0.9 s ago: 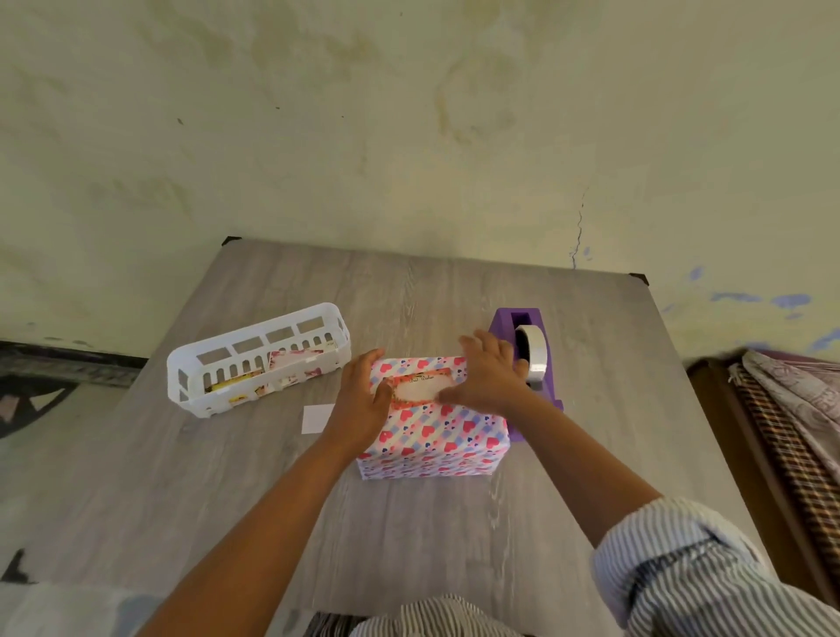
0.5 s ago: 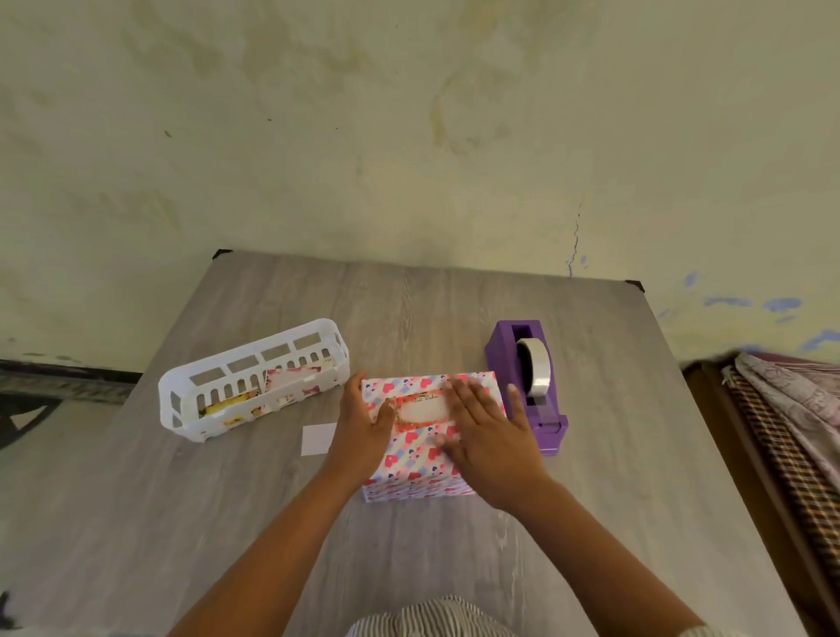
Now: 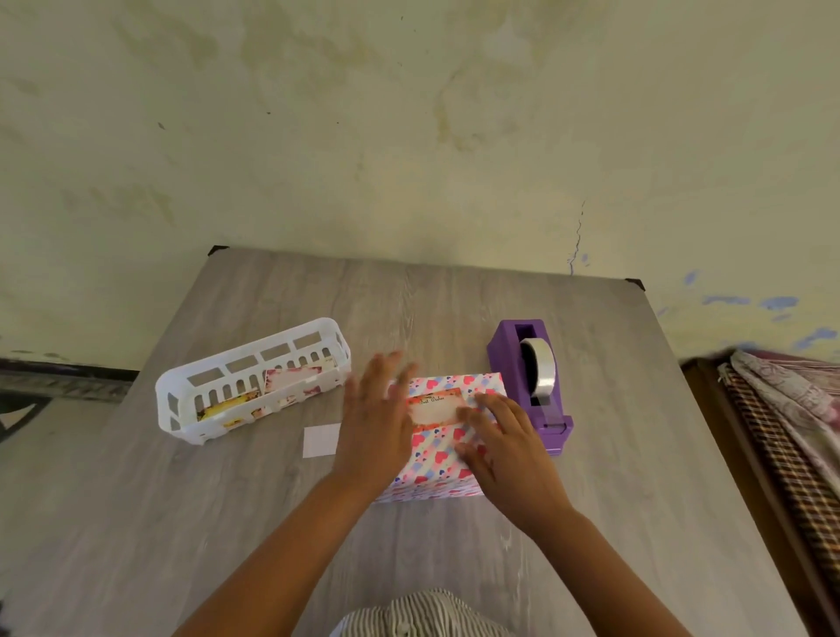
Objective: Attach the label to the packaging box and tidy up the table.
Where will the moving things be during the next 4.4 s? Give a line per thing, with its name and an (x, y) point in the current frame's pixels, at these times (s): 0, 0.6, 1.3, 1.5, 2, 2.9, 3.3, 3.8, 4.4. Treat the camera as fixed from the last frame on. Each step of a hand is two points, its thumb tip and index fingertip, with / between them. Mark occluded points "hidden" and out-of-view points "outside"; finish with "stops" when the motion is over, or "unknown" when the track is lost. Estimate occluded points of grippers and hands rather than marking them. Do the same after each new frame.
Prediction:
heart-patterned gift box with label: (434, 440) (434, 440) (440, 409) (446, 330) (454, 258) stops
purple tape dispenser: (532, 381) (532, 381) (532, 381) (532, 381) (532, 381) (532, 381) (533, 389) (526, 393) (649, 474)
left hand: (415, 401)/(418, 363) (459, 438)/(444, 375) (396, 408)/(378, 381) (395, 325)/(382, 301) (415, 245)/(415, 228) (481, 287)/(480, 272) (509, 339)/(518, 322) (509, 351)/(513, 330) (638, 413)/(644, 396)
right hand: (454, 444)/(461, 413) (461, 442)/(465, 399) (491, 420)/(502, 401) (500, 347)/(506, 327) (498, 261)/(489, 256) (545, 326)/(553, 318) (555, 447)/(571, 404) (561, 427)/(552, 413) (731, 543)/(720, 530)

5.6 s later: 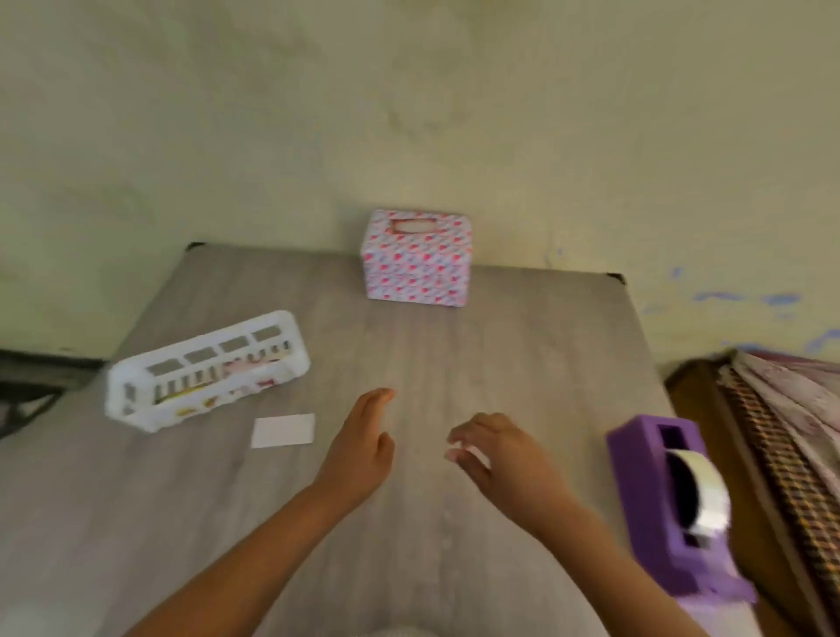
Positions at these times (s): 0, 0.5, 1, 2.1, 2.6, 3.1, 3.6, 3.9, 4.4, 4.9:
white plastic basket with labels: (210, 372) (210, 372) (224, 371) (260, 256) (256, 246) (254, 245) (254, 245) (254, 245) (254, 245) hidden
white label backing paper: (283, 431) (300, 439) (319, 427) (331, 278) (343, 274) (250, 383) (40, 436) outside (46, 421) (169, 419)
left hand: (381, 433)/(389, 390) (134, 433)/(115, 386) (141, 421)/(111, 381) (182, 254)/(183, 245) (185, 251)/(176, 244) (105, 379)/(103, 362) outside outside outside (95, 429)/(113, 400)
right hand: (444, 444)/(445, 441) (283, 440)/(292, 410) (286, 429)/(291, 427) (298, 255)/(300, 252) (304, 263)/(306, 263) (197, 366)/(184, 384) outside outside outside (142, 413)/(147, 413)

